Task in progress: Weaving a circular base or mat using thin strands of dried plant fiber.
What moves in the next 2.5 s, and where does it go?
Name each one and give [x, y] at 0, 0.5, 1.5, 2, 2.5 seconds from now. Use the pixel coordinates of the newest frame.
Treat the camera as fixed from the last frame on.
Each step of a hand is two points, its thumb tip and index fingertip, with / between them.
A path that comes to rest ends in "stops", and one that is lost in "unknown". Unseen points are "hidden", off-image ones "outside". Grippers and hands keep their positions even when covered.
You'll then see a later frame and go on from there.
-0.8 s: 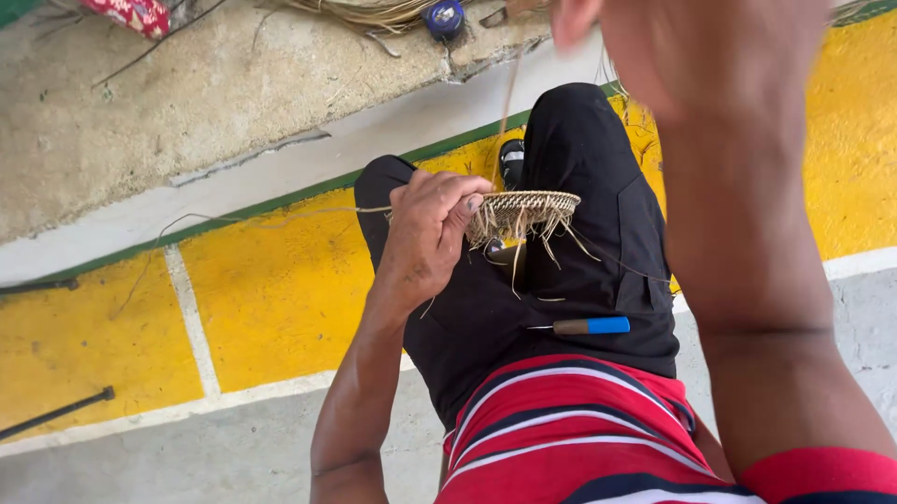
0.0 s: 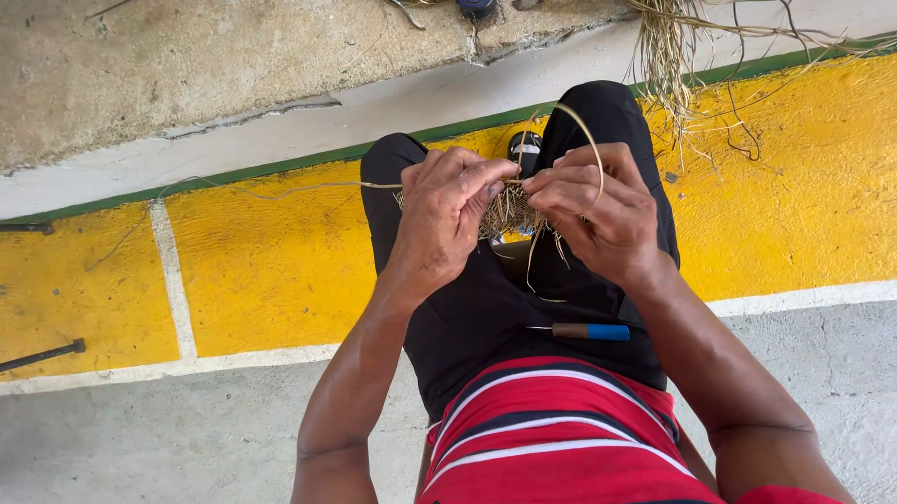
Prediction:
circular woven fiber base: [510, 207] [509, 211] [542, 215] [541, 206] [533, 202]
thin dried fiber weaving strand: [584, 129] [584, 140] [506, 139] [497, 118] hidden
left hand: [496, 190]/[515, 168] [496, 196]/[517, 173] [502, 208]/[521, 196] [503, 200]/[514, 185] [489, 184]/[495, 167]
right hand: [531, 201]/[538, 195] [527, 204]/[529, 189] [543, 84]/[527, 86] [498, 33]/[526, 63] unknown

